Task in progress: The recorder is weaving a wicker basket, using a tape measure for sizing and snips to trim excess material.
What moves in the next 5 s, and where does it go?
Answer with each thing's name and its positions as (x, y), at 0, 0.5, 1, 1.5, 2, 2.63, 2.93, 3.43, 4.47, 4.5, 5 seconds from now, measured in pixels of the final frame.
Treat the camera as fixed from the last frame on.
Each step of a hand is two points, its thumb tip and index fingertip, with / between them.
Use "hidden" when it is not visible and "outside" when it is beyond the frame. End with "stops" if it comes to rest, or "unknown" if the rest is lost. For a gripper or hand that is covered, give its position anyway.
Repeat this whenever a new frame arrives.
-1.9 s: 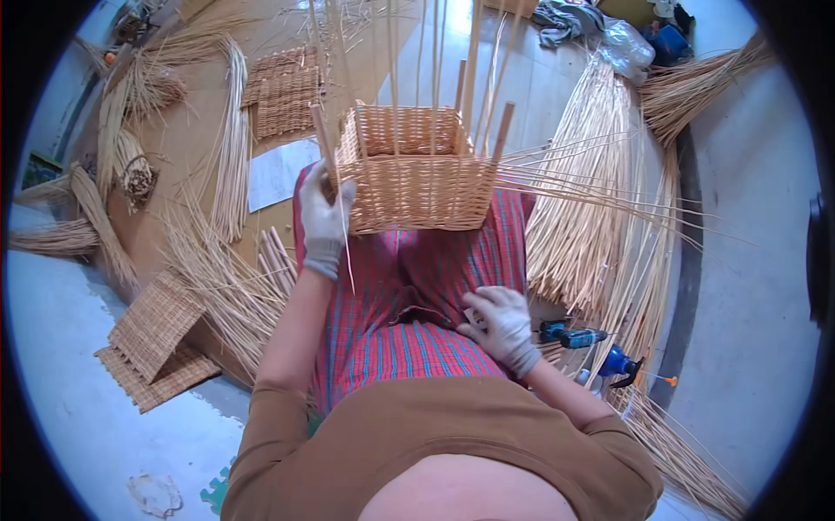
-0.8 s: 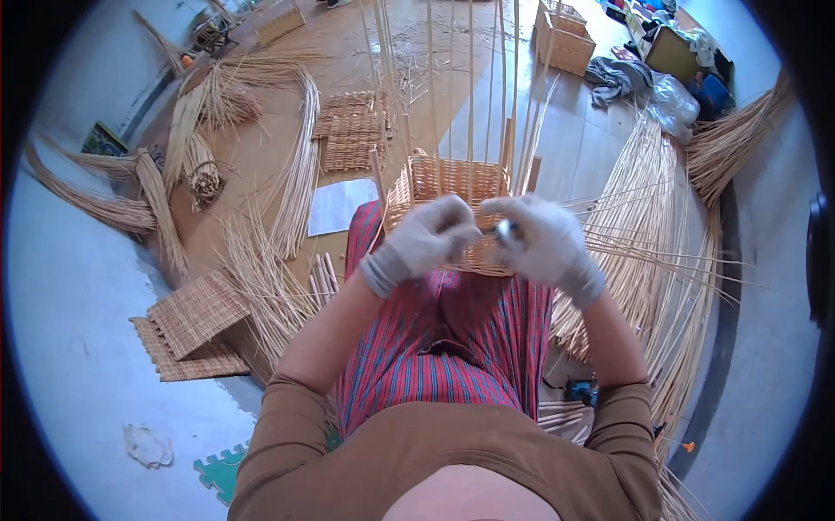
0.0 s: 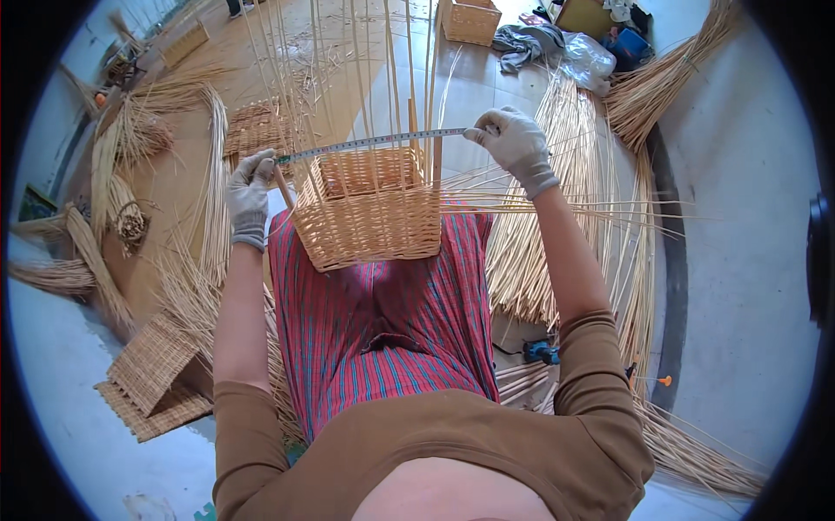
unfinished wicker basket: (368, 211) (368, 211) (381, 217) (391, 195) (392, 197) (416, 168) (399, 154) (416, 157) (402, 153) (394, 153) (364, 204)
small tape measure: (485, 132) (452, 291) (451, 343) stops
left hand: (269, 160)/(270, 152) (309, 157)/(282, 144) (300, 232)/(303, 232) (435, 266)/(432, 268) (440, 269)/(438, 269) (424, 165)/(420, 113) (403, 92)/(402, 90) (356, 77)/(364, 88) (302, 91)/(309, 99) (290, 90)/(299, 96) (273, 185)/(278, 183)
right hand: (467, 131)/(483, 126) (444, 296)/(444, 290) (446, 142)/(447, 139) (504, 66)/(497, 81) (500, 63)/(497, 75) (464, 126)/(471, 119) (490, 176)/(484, 158) (482, 106)/(474, 122) (477, 100)/(462, 116) (473, 100)/(458, 114) (411, 196)/(427, 197)

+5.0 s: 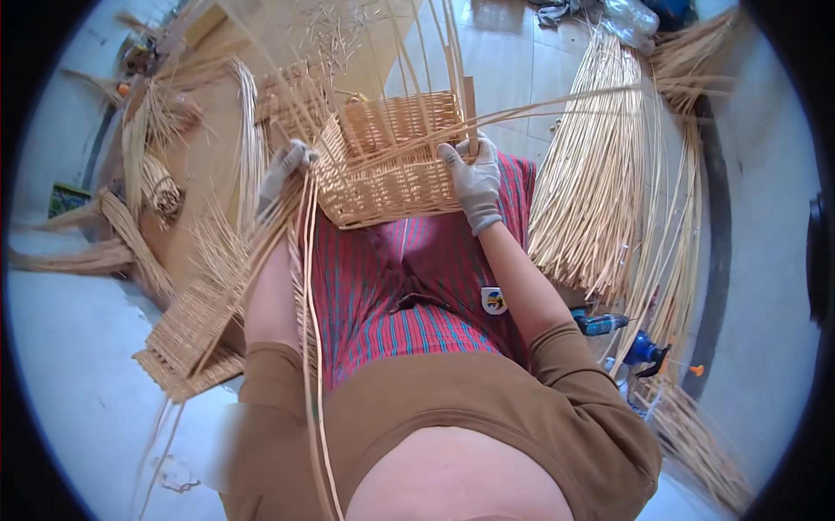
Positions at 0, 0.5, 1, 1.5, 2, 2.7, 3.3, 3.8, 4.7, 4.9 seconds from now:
small tape measure: (493, 301) (493, 301) (493, 301) (493, 301) (493, 301) (493, 301) (493, 301) (473, 301) (489, 114) (417, 109)
left hand: (297, 149)/(303, 147) (313, 137)/(319, 133) (337, 117)/(336, 123) (362, 219)/(349, 195) (364, 178)/(333, 149) (368, 169)/(350, 149) (420, 157)/(412, 130) (419, 160)/(404, 131) (276, 174)/(274, 166) (292, 136)/(289, 101)
right hand: (442, 152)/(460, 154) (451, 176)/(468, 146) (356, 91)/(366, 104) (403, 159)/(405, 161) (429, 189)/(428, 188) (424, 164)/(430, 138) (462, 138)/(475, 114) (477, 278)/(474, 265) (485, 115)/(496, 119) (413, 105)/(428, 106)

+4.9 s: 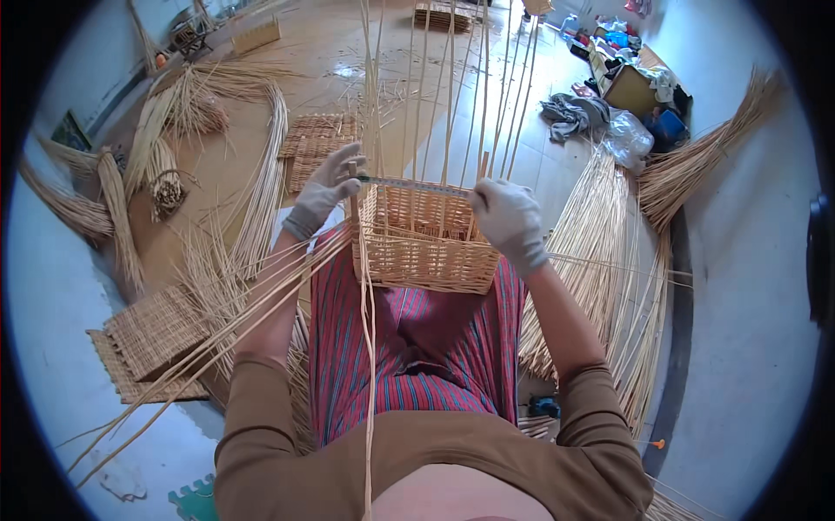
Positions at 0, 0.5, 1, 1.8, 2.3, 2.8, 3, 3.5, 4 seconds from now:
small tape measure: (483, 198) (537, 188) (538, 189) (503, 305) (477, 370) stops
left hand: (356, 183)/(358, 150) (345, 170)/(352, 158) (346, 170)/(352, 159) (338, 280)/(342, 270) (306, 220)/(317, 205) (378, 258)/(348, 239) (383, 245)/(362, 228) (385, 239)/(355, 208) (382, 238)/(363, 210)
right hand: (472, 193)/(480, 197) (525, 183)/(535, 183) (530, 184)/(533, 184) (337, 354)/(320, 331) (424, 269)/(421, 289) (464, 249)/(459, 243) (462, 244)/(460, 236) (466, 261)/(459, 252) (384, 152)/(396, 113)

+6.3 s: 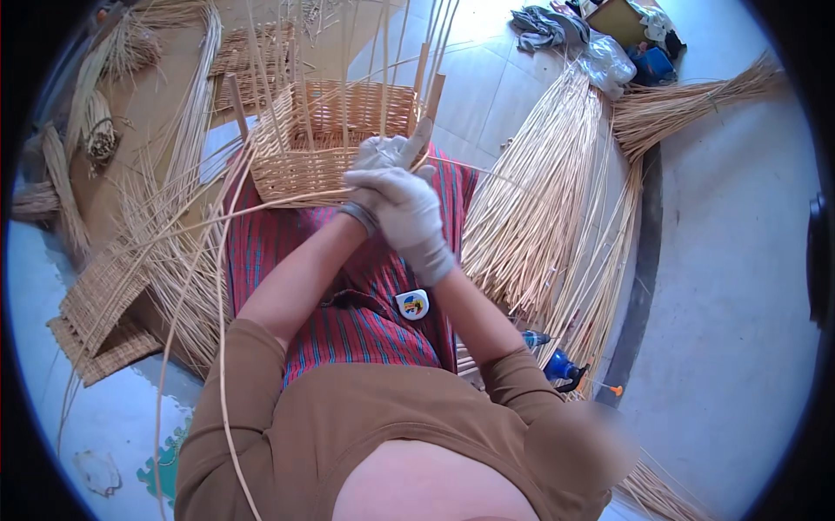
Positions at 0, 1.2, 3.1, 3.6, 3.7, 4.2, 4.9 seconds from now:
unfinished wicker basket: (339, 143) (356, 143) (350, 139) (350, 146) (349, 146) (340, 146) (337, 149)
left hand: (423, 169)/(426, 122) (263, 174)/(261, 159) (311, 138)/(305, 108) (315, 164)/(291, 114) (312, 163)/(290, 114) (367, 178)/(383, 134) (257, 174)/(248, 174)
right hand: (399, 175)/(397, 145) (279, 88)/(341, 94) (377, 97)/(397, 69) (330, 119)/(340, 127) (332, 116)/(341, 127) (405, 83)/(422, 52) (324, 208)/(319, 182)

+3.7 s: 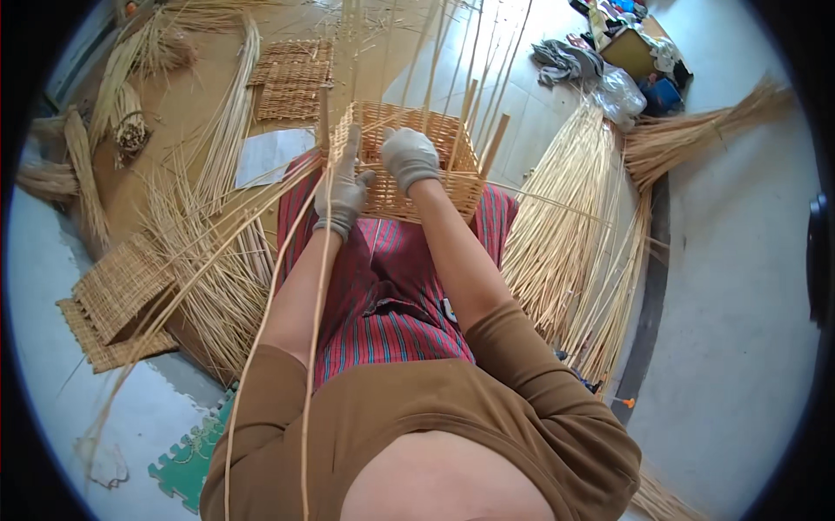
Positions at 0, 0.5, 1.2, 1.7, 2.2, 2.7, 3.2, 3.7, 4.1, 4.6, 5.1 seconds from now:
unfinished wicker basket: (407, 164) (399, 163) (404, 165) (408, 163) (401, 162) (392, 157) (401, 161) stops
left hand: (368, 176)/(353, 128) (418, 195)/(437, 156) (317, 181)/(305, 180) (324, 185)/(316, 180) (338, 211)/(326, 165) (297, 192)/(307, 181) (364, 167)/(344, 149) (362, 165)/(343, 146) (349, 162)/(332, 147) (397, 162)/(390, 160) (413, 166)/(413, 135)
right hand: (389, 136)/(394, 146) (462, 113)/(478, 87) (385, 217)/(384, 193) (301, 240)/(295, 205) (303, 326)/(312, 300) (452, 155)/(435, 158) (441, 162)/(440, 156) (404, 134)/(400, 130) (363, 91)/(384, 46) (468, 177)/(468, 174) (509, 191)/(511, 189)

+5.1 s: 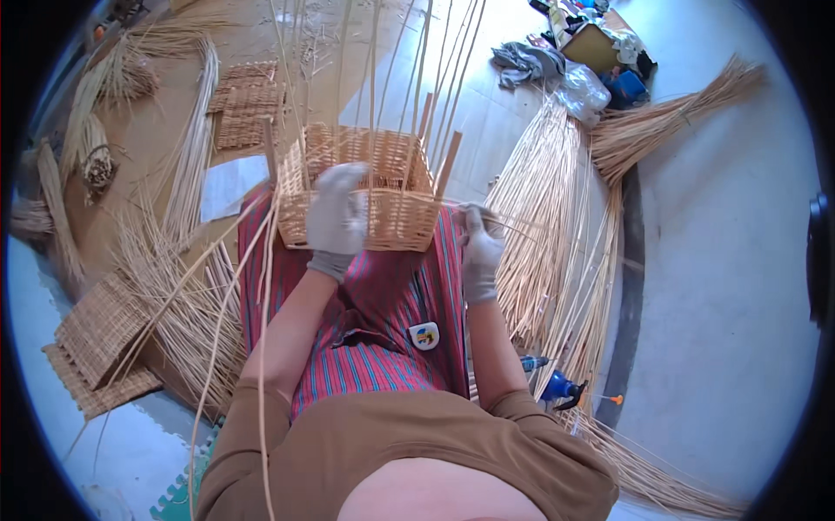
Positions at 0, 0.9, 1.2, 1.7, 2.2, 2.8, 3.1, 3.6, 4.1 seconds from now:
left hand: (366, 193)/(363, 163) (435, 211)/(438, 160) (433, 214)/(435, 161) (370, 182)/(373, 174) (429, 184)/(426, 156) (271, 223)/(270, 205) (282, 213)/(289, 211) (320, 192)/(308, 151) (367, 208)/(370, 167)
right hand: (470, 207)/(472, 205) (531, 173)/(525, 170) (528, 190)/(518, 182) (418, 188)/(433, 178) (432, 171)/(447, 171) (260, 300)/(228, 285) (298, 266)/(286, 259) (374, 150)/(377, 135) (426, 163)/(428, 148)

